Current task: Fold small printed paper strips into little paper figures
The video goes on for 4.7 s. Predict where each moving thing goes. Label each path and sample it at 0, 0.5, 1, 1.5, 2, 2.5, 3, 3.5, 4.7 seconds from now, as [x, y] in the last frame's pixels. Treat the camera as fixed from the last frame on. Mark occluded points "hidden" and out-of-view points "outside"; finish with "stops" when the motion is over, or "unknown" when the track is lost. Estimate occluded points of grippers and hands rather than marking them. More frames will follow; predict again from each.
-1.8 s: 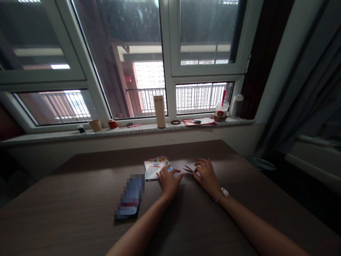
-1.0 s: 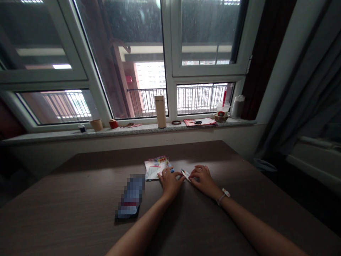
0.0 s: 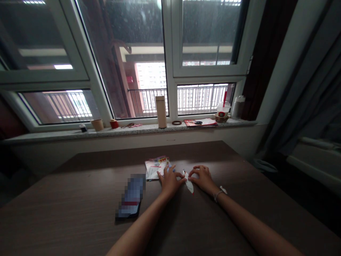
small red and white folded paper figure: [188, 181] [189, 182] [188, 181] [188, 181] [188, 177] stops

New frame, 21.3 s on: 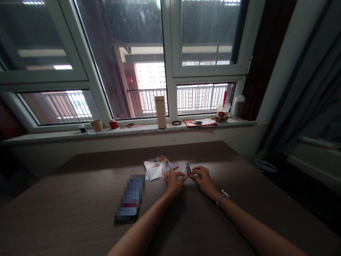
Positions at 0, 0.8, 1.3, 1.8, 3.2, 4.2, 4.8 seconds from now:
small red and white folded paper figure: [188, 170] [188, 170] [188, 169] [187, 171] [187, 171] [188, 177] [188, 177]

